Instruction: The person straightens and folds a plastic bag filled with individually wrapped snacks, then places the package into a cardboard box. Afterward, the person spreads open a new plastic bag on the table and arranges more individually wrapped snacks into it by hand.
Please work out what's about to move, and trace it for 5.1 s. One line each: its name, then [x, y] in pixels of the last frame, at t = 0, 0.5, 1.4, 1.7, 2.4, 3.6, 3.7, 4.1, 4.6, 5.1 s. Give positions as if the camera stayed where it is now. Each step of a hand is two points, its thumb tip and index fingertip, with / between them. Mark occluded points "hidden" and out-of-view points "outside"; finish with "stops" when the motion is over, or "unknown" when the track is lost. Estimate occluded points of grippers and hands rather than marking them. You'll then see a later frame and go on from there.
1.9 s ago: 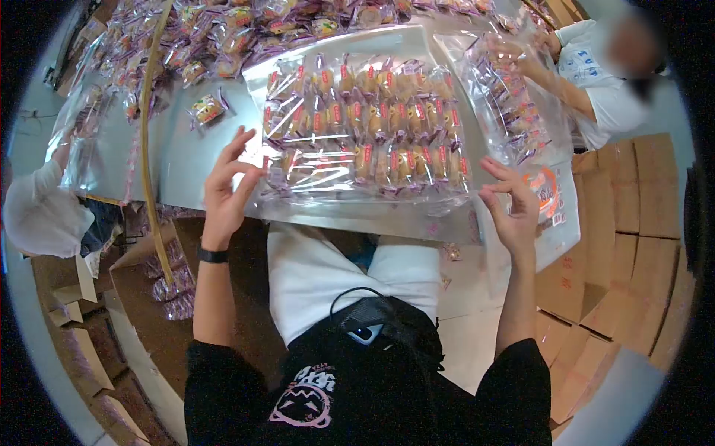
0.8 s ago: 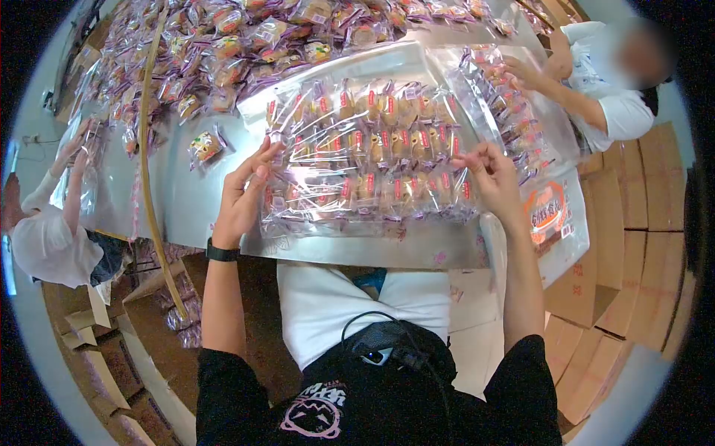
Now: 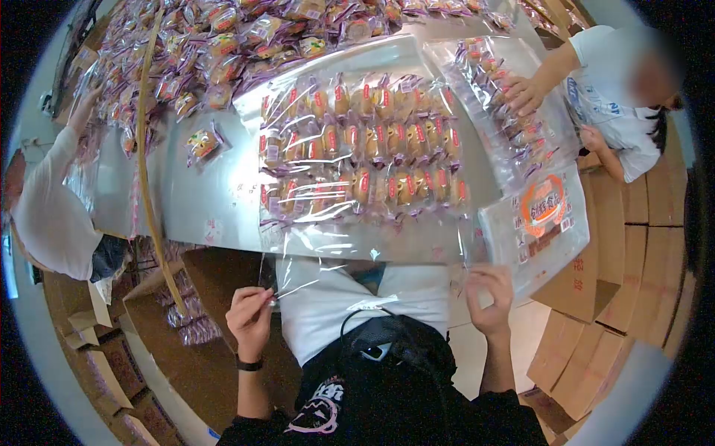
clear plastic bag filled with rows of snacks: [361, 154] [365, 155] [366, 155] [366, 156] [365, 165] [356, 154] [354, 153] [350, 145] [347, 141] [349, 162]
left hand: [275, 302]/[271, 295] [288, 308]/[287, 306] [288, 318]/[288, 321] [295, 320]/[294, 319] [304, 320]/[301, 319] [266, 194]/[261, 194] [268, 186]/[259, 183] [260, 170]/[251, 171] [249, 159]/[241, 165] [245, 164]/[236, 177]
right hand: [467, 287]/[471, 284] [328, 277]/[326, 267] [294, 253]/[272, 235] [369, 240]/[377, 238] [377, 273]/[383, 263] [472, 181]/[480, 188] [465, 177]/[481, 183] [458, 147]/[467, 159] [454, 137]/[464, 151] [464, 143]/[469, 160]

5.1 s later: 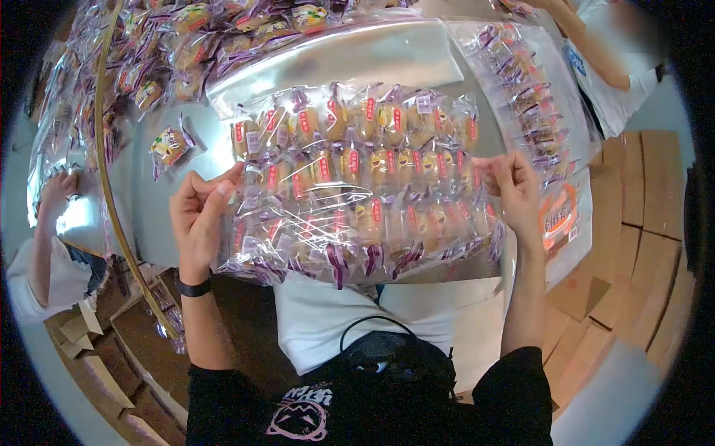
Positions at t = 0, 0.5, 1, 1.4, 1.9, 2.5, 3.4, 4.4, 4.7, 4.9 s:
left hand: [222, 183]/[212, 200] [230, 186]/[221, 200] [231, 182]/[221, 200] [233, 181]/[229, 196] [234, 183]/[234, 193] [234, 187]/[218, 209] [280, 192]/[237, 221] [299, 183]/[232, 196] [251, 207]/[240, 211] [257, 227]/[244, 209]
right hand: [497, 158]/[498, 177] [479, 166]/[485, 181] [479, 169]/[480, 186] [481, 173]/[472, 178] [483, 174]/[477, 189] [473, 174]/[481, 189] [413, 205]/[470, 190] [419, 176]/[481, 149] [455, 193]/[488, 160] [455, 209]/[480, 172]

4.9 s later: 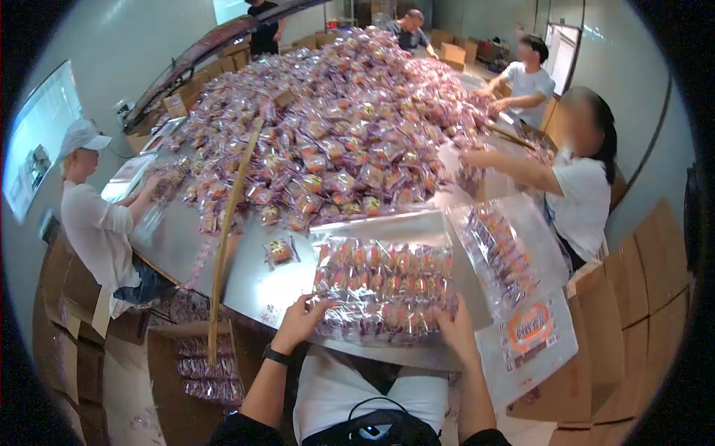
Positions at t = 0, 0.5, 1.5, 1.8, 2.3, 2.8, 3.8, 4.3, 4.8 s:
clear plastic bag filled with rows of snacks: [383, 287] [394, 297] [388, 300] [385, 302] [361, 354] [294, 379] outside outside outside
left hand: [325, 302]/[315, 298] [322, 310]/[306, 288] [330, 242]/[323, 253] [318, 258]/[321, 254] [304, 344]/[296, 327] [247, 394]/[234, 372] outside outside outside/[169, 443]
right hand: [434, 311]/[454, 296] [472, 298]/[493, 272] [448, 248]/[452, 250] [454, 259]/[463, 249] [417, 330]/[421, 312] [378, 376]/[377, 332] [271, 403]/[246, 389] [332, 352]/[316, 331] [333, 353]/[316, 334]

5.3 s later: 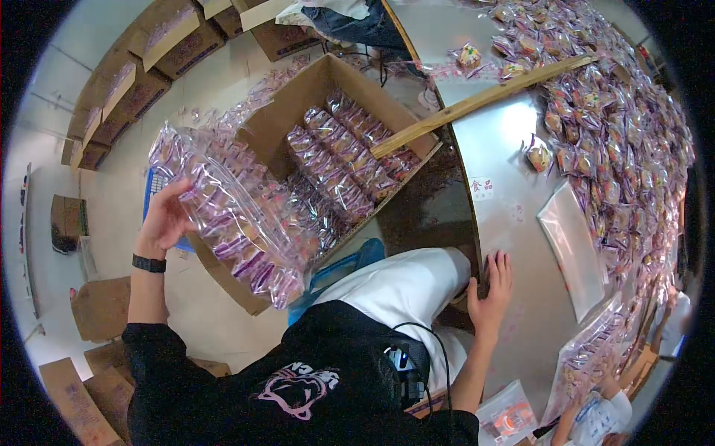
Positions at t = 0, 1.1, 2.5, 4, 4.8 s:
clear plastic bag filled with rows of snacks: [232, 212] [309, 193] [306, 186] [378, 176] [378, 176]
left hand: [182, 183]/[199, 178] [316, 184]/[288, 185] [341, 197]/[332, 169] [538, 219]/[549, 197] [539, 222]/[550, 193]
right hand: [476, 280]/[492, 255] [480, 280]/[492, 260] [482, 277]/[492, 260] [604, 234]/[630, 237] [574, 230]/[579, 231]

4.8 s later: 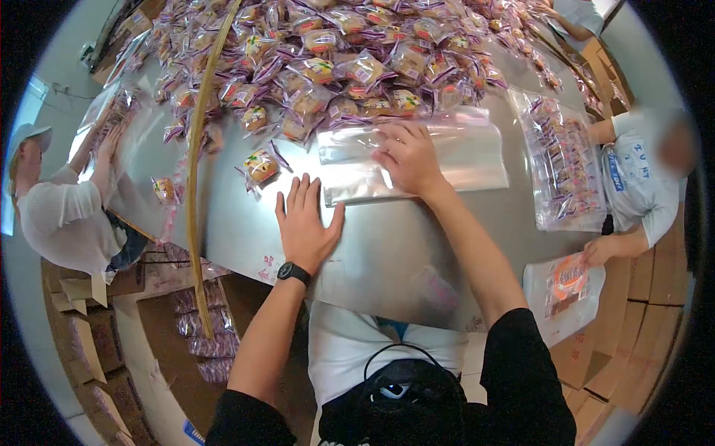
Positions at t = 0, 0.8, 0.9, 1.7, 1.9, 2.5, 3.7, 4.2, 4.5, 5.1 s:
empty clear plastic bag with orange logo: [411, 156] [431, 225] [431, 230] [452, 292] [431, 307] [428, 305] [421, 300] [404, 276] [406, 280] [420, 277]
left hand: [339, 207]/[314, 177] [370, 258]/[355, 194] [367, 254]/[355, 195] [383, 189]/[373, 168] [392, 187]/[383, 160] [399, 341]/[389, 300] [363, 330]/[378, 312] [370, 305]/[332, 258] [323, 319]/[320, 277] [376, 277]/[375, 237]
right hand: [378, 156]/[382, 148] [404, 276]/[403, 266] [406, 280]/[405, 270] [416, 376]/[412, 372] [431, 393]/[429, 390] [472, 365]/[464, 360] [479, 285]/[487, 266] [448, 268]/[456, 237] [452, 269]/[458, 239] [473, 261]/[480, 230]

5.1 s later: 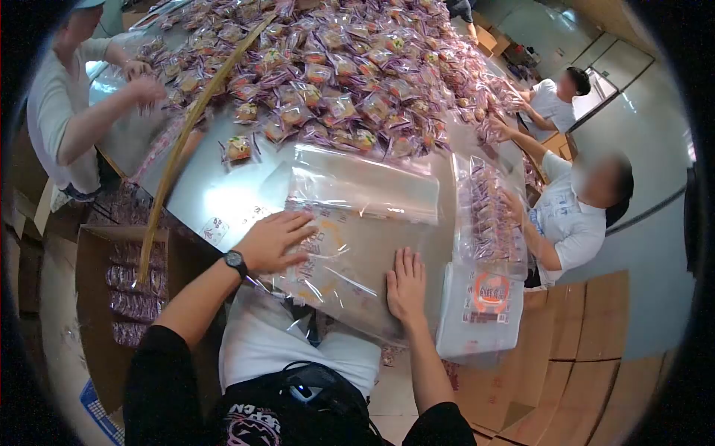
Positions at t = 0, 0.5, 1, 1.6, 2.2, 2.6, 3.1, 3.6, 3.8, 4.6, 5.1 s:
empty clear plastic bag with orange logo: [341, 273] [344, 273] [331, 258] [322, 245] [325, 245] [319, 248] [323, 248] [321, 250] [320, 251] [333, 248] [345, 258]
handful of purple-wrapped snacks: hidden hidden hidden hidden [354, 92] [350, 89] [355, 86] [384, 65] [406, 71] [429, 64] [453, 255]
left hand: [305, 258]/[311, 225] [290, 255]/[297, 224] [291, 252]/[296, 223] [290, 252]/[297, 224] [290, 250]/[297, 221] [289, 249]/[295, 223] [291, 242]/[294, 219] unknown
right hand: [390, 273]/[400, 250] [388, 274]/[391, 254] [366, 117]/[404, 86] [333, 96]/[349, 67] [330, 119]/[346, 80] [329, 107]/[346, 77] [351, 104]/[357, 74] [385, 62]/[412, 64] [406, 60]/[428, 71] [439, 55]/[430, 53] [468, 241]/[457, 238]

